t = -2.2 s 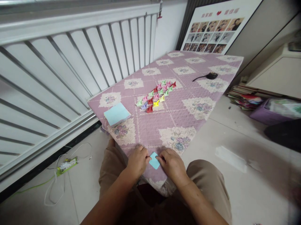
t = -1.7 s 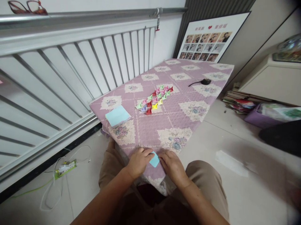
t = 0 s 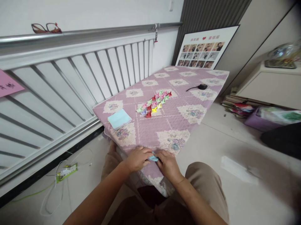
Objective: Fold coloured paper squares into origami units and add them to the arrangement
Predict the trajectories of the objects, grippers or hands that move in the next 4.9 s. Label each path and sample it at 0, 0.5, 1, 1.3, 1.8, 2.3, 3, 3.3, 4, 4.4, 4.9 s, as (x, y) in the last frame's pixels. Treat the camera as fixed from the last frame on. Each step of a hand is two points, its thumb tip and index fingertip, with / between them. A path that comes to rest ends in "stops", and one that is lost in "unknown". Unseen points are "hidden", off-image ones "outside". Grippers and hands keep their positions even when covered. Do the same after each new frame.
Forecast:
left hand: (150, 161)/(155, 156) (150, 159)/(150, 161) (150, 158)/(151, 158) (149, 160)/(150, 160) (149, 168)/(154, 161) (150, 171)/(154, 164) (150, 172)/(153, 164) (150, 172)/(154, 164) (150, 160)/(150, 159) (150, 161)/(150, 160) (151, 158)/(151, 157)
right hand: (158, 158)/(154, 156) (157, 159)/(155, 161) (158, 157)/(157, 160) (159, 161)/(157, 162) (163, 167)/(155, 161) (163, 170)/(155, 162) (165, 169)/(158, 163) (162, 164)/(158, 159) (156, 160)/(157, 160) (157, 160)/(155, 159) (155, 156)/(156, 159)

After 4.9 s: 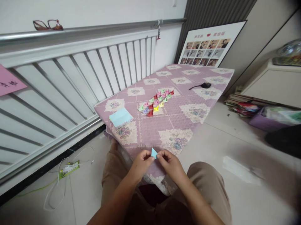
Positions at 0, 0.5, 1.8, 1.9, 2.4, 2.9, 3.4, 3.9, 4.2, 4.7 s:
light blue folded origami paper: (154, 154) (153, 156) (154, 160) (155, 160) (153, 161) (157, 160) (155, 159) (154, 158) (154, 158) (156, 161)
left hand: (153, 157)/(153, 156) (152, 156)/(150, 157) (152, 158)/(149, 159) (152, 157)/(149, 158) (151, 156)/(150, 157) (155, 165)/(156, 161) (155, 158)/(151, 155) (156, 162)/(153, 165) (157, 162)/(155, 165) (157, 164)/(157, 167)
right hand: (157, 155)/(158, 159) (154, 154)/(155, 158) (156, 155)/(159, 158) (156, 156)/(159, 159) (159, 164)/(151, 162) (160, 165)/(158, 168) (157, 157)/(161, 160) (155, 156)/(154, 153) (155, 153)/(156, 158) (157, 154)/(156, 155)

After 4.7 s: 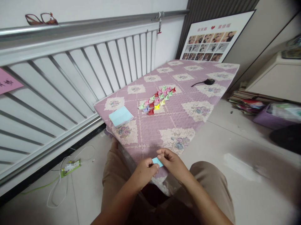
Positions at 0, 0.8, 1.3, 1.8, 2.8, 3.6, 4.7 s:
left hand: (158, 165)/(159, 168) (153, 159)/(155, 159) (152, 159)/(154, 158) (152, 159)/(154, 159) (153, 165)/(155, 163) (153, 171)/(157, 162) (154, 161)/(152, 158)
right hand: (158, 155)/(157, 156) (161, 159)/(158, 159) (160, 159)/(159, 160) (162, 159)/(159, 160) (161, 165)/(158, 165) (166, 170)/(158, 161) (160, 160)/(159, 157)

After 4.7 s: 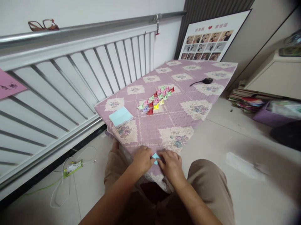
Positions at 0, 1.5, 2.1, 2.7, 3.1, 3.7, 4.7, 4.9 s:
left hand: (153, 159)/(151, 156) (152, 162)/(153, 165) (153, 161)/(151, 163) (153, 159)/(150, 160) (154, 160)/(151, 159) (155, 161)/(150, 159) (153, 163)/(153, 164) (153, 162)/(152, 164)
right hand: (159, 158)/(159, 154) (158, 160)/(159, 162) (158, 157)/(162, 162) (157, 156)/(161, 160) (158, 155)/(161, 148) (157, 155)/(161, 147) (161, 162)/(159, 162) (158, 162)/(158, 163)

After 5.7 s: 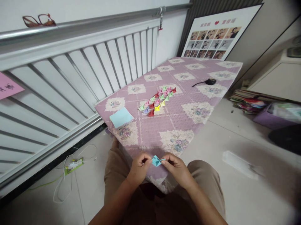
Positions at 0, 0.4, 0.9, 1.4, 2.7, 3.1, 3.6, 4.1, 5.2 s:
left hand: (151, 159)/(150, 163) (152, 160)/(154, 162) (146, 155)/(148, 158) (150, 161)/(154, 161) (151, 158)/(154, 157) (151, 159)/(154, 154) (151, 159)/(155, 154) (151, 158)/(155, 157) (152, 158)/(154, 158)
right hand: (162, 160)/(162, 164) (161, 161)/(160, 165) (163, 159)/(163, 163) (164, 161)/(163, 164) (159, 158)/(157, 157) (158, 155)/(155, 154) (166, 157)/(163, 155) (167, 158)/(163, 157) (161, 158)/(158, 156)

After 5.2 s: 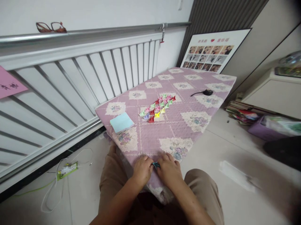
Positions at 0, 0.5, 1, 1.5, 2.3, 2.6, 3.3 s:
light blue folded origami paper: (156, 164) (159, 166) (159, 166) (159, 152) stops
left hand: (151, 165)/(152, 165) (150, 168)/(156, 162) (152, 166)/(156, 166) (156, 156)/(157, 153) (156, 158)/(156, 156) (155, 158)/(156, 155) (146, 143)/(149, 139)
right hand: (160, 166)/(157, 163) (171, 149)/(167, 147) (169, 149)/(167, 147) (170, 149)/(167, 147) (170, 149)/(168, 147) (171, 149)/(168, 147) (166, 156)/(165, 157)

